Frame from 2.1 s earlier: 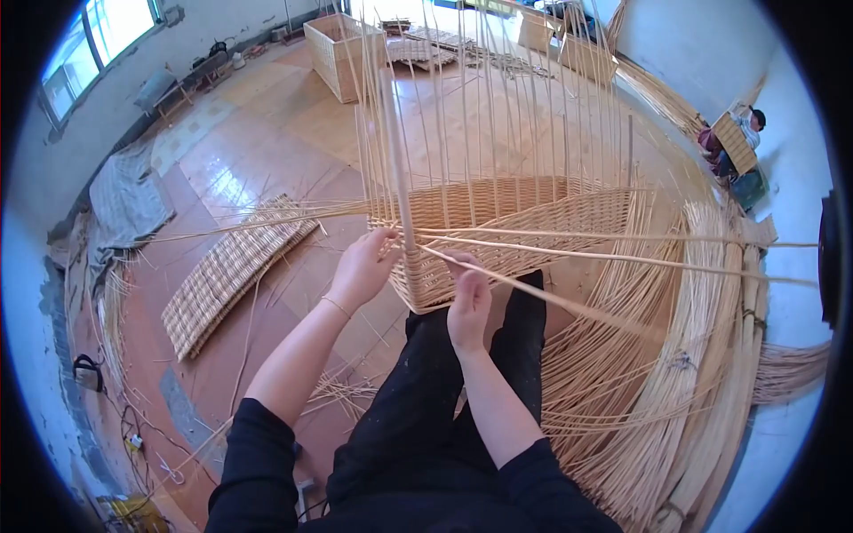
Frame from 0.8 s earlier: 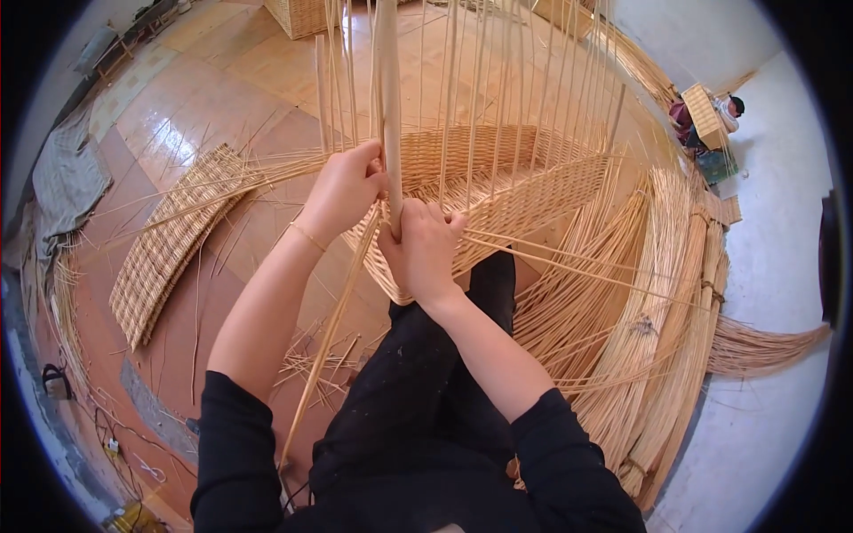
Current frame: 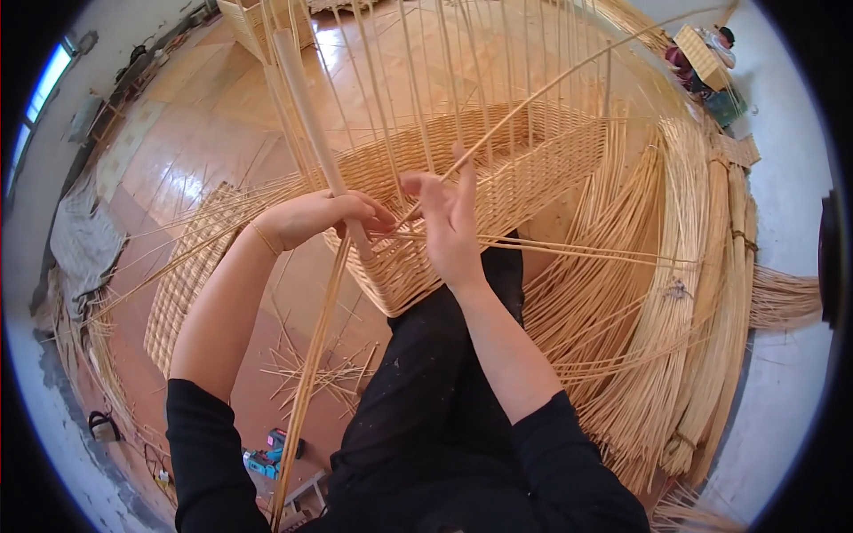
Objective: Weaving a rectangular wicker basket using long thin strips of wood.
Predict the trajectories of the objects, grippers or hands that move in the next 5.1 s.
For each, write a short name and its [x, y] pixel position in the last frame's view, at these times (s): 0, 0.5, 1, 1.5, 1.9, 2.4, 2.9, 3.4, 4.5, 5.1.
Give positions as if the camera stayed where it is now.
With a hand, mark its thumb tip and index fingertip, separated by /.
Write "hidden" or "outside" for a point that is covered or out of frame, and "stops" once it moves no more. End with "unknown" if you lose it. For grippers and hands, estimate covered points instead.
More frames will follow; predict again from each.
rectangular wicker basket: [460, 189] [458, 185] [466, 181] [467, 183] [468, 186] [458, 181] [444, 186] [423, 186] [430, 186] [447, 183]
thin wicker strip: [573, 248] [521, 248] [494, 222] [417, 160] [516, 181] [472, 200] [385, 218] [440, 243] [502, 233] [498, 174]
left hand: [372, 207]/[390, 221] [355, 205]/[355, 208] [374, 234]/[366, 228] [384, 237]/[374, 232] [384, 280]/[395, 263] [167, 114]/[194, 152] [304, 215]/[314, 217] [340, 206]/[337, 212] [371, 208]/[359, 200] [408, 212]/[406, 207]
right hand: [423, 194]/[435, 169] [465, 234]/[454, 231] [430, 224]/[438, 219] [404, 125]/[415, 82] [495, 186]/[500, 172] [450, 194]/[438, 203] [390, 165]/[397, 202] [446, 256]/[444, 245] [494, 232]/[494, 225] [487, 154]/[510, 118]

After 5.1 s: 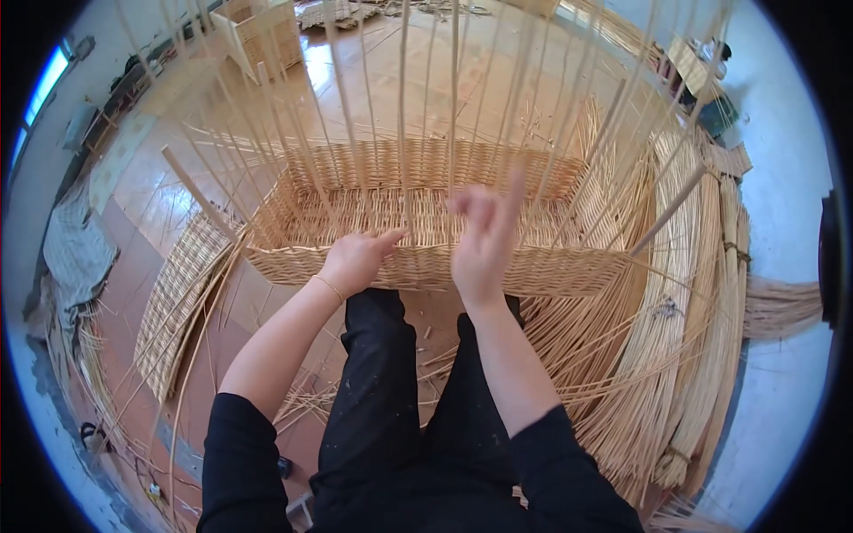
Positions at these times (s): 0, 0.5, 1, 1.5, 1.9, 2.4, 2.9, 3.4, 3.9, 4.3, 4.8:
rectangular wicker basket: [429, 220] [467, 226] [499, 232] [504, 232] [491, 225] [430, 225] [470, 204] [472, 262] [465, 250] [440, 236] [421, 230]
thin wicker strip: [480, 220] [469, 203] [544, 248] [618, 278] [628, 280] hidden hidden hidden hidden hidden hidden
thin wicker strip: hidden hidden hidden hidden hidden hidden hidden [448, 203] [430, 153] [370, 266] [343, 266]
left hand: [389, 251]/[388, 246] [430, 246]/[436, 232] [477, 252]/[489, 242] [531, 262]/[541, 254] [536, 277]/[547, 264] [249, 260]/[241, 258] [285, 251]/[279, 223] [342, 337]/[343, 324] [343, 321]/[342, 304] [316, 311]/[305, 306] [292, 319]/[286, 314]
right hand: [468, 197]/[494, 158] [464, 195]/[470, 167] [521, 241]/[536, 213] [571, 266]/[585, 248] [588, 283]/[597, 269] [520, 334]/[517, 326] [382, 339]/[383, 312] [354, 385]/[356, 364] [378, 272]/[389, 276] [367, 256]/[375, 237] [358, 195]/[374, 165]

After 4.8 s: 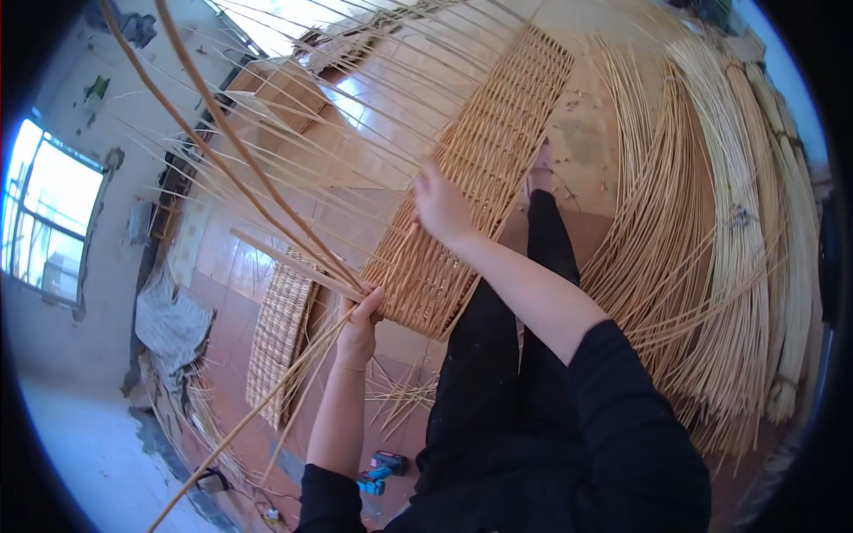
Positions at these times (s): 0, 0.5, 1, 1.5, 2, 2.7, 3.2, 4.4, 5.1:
rectangular wicker basket: [467, 187] [472, 178] [512, 186] [521, 191] [506, 193] [508, 196] [521, 195] [523, 189] [536, 194]
thin wicker strip: [411, 233] [425, 189] [501, 170] [516, 222] [531, 213] [533, 196] [432, 141] [517, 111] [594, 112]
left hand: [379, 290]/[373, 289] [366, 278]/[361, 271] [361, 218]/[359, 215] [426, 242]/[422, 248] [452, 256]/[445, 261] [430, 255]/[417, 258] [465, 237]/[462, 236] [544, 168]/[539, 171] [586, 140]/[583, 143]
right hand: [403, 173]/[409, 147] [430, 173]/[427, 169] [476, 177]/[470, 180] [477, 230]/[472, 230] [504, 230]/[512, 222] [527, 206]/[530, 189] [453, 171]/[443, 142] [556, 129]/[553, 103] [592, 123]/[594, 92]

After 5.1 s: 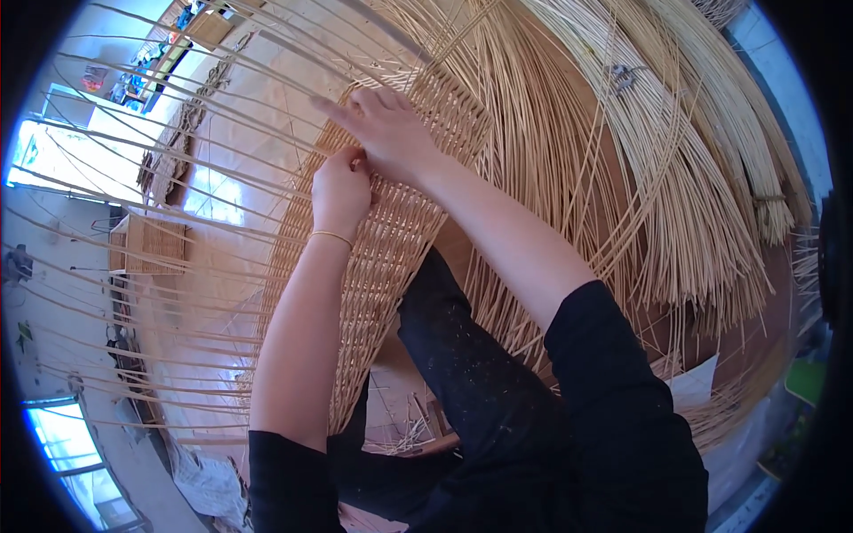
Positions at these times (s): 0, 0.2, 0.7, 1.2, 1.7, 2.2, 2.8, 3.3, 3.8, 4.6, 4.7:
rectangular wicker basket: [367, 240] [357, 251] [350, 260] [322, 261] [351, 219] [365, 215] [364, 218] [369, 229] [353, 215] [359, 232] [355, 231]
thin wicker strip: [349, 127] [438, 65] hidden hidden hidden hidden hidden hidden hidden hidden hidden
thin wicker strip: hidden hidden [285, 531] [220, 464] [315, 340] [315, 340] [315, 340] [315, 340] [315, 340] [325, 324] [330, 301]
thin wicker strip: hidden hidden hidden outside [389, 394] [397, 369] [296, 460] [251, 400] [192, 344] [308, 387] [315, 394]
left hand: [365, 163]/[368, 163] [379, 196]/[368, 176] [344, 451]/[343, 449] [243, 439]/[228, 421] [309, 368]/[300, 352] [327, 364]/[319, 346] [326, 371]/[323, 365] [297, 368]/[298, 365] [282, 375]/[277, 345] [276, 389]/[292, 402] [280, 390]/[295, 400]
right hand: [357, 140]/[331, 105] [389, 128]/[388, 94] outside [244, 433]/[240, 416] [335, 356]/[326, 356] [341, 357]/[338, 357] [300, 378]/[299, 363] [318, 377]/[317, 355] [307, 373]/[300, 370] [330, 310]/[342, 308] [331, 301]/[343, 296]

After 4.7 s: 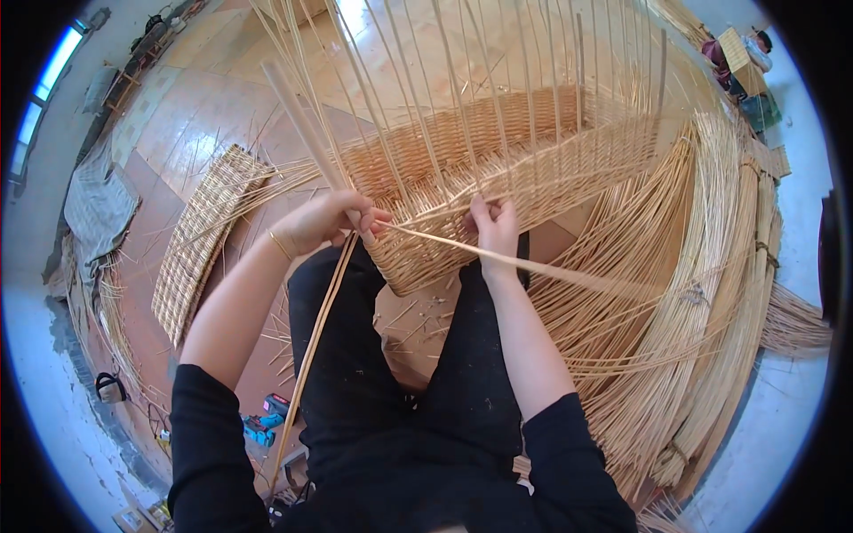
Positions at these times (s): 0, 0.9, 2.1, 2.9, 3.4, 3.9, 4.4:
rectangular wicker basket: [496, 173] [499, 177] [496, 179] [504, 178] [508, 181] [511, 176] [522, 185]
thin wicker strip: [486, 200] [430, 125] [582, 155] [542, 199] [523, 80] [579, 161] [625, 168]
thin wicker strip: [520, 263] [467, 436] stops
left hand: [368, 205]/[367, 227] [398, 242]/[394, 231] [403, 195]/[383, 169] [465, 204]/[456, 204] [453, 200]/[458, 185] [527, 180]/[516, 181] [558, 173]/[550, 167]
right hand: [477, 198]/[480, 205] [434, 138]/[453, 92] [542, 187]/[572, 161] [530, 182]/[548, 164] [474, 108]/[468, 62] [571, 152]/[581, 135] [618, 167]/[622, 157]

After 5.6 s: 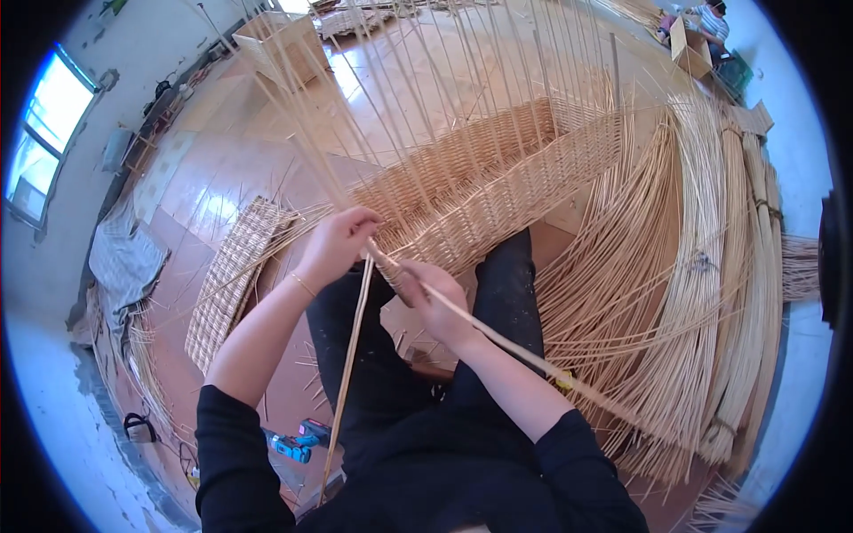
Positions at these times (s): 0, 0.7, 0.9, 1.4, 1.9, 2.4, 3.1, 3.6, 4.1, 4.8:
rectangular wicker basket: [486, 180] [476, 187] [476, 187] [459, 180] [483, 183] [487, 174] [476, 178] [464, 182] [463, 186] [478, 182]
thin wicker strip: [520, 352] [550, 259] [550, 259] [550, 259] [550, 259] [481, 213] [437, 180] [454, 194] [477, 196] [528, 139]
thin wicker strip: [349, 366] [345, 320] [325, 338] [505, 345] [590, 325] [542, 284] [509, 345] [409, 361] stops
left hand: [367, 226]/[373, 221] [356, 280]/[354, 281] [365, 277]/[361, 268] [422, 256]/[426, 232] [486, 278]/[489, 260] [421, 264]/[416, 248] [381, 260]/[375, 248] [386, 256]/[369, 263] [385, 256]/[377, 255] [394, 251]/[393, 248]
right hand: [403, 284]/[401, 266] [346, 337]/[337, 319] [336, 308]/[337, 296] [443, 272]/[443, 263] [517, 286]/[509, 282] [449, 244]/[459, 253] [455, 152]/[485, 115] [471, 187]/[481, 173] [464, 204]/[464, 201] [494, 169]/[516, 140]

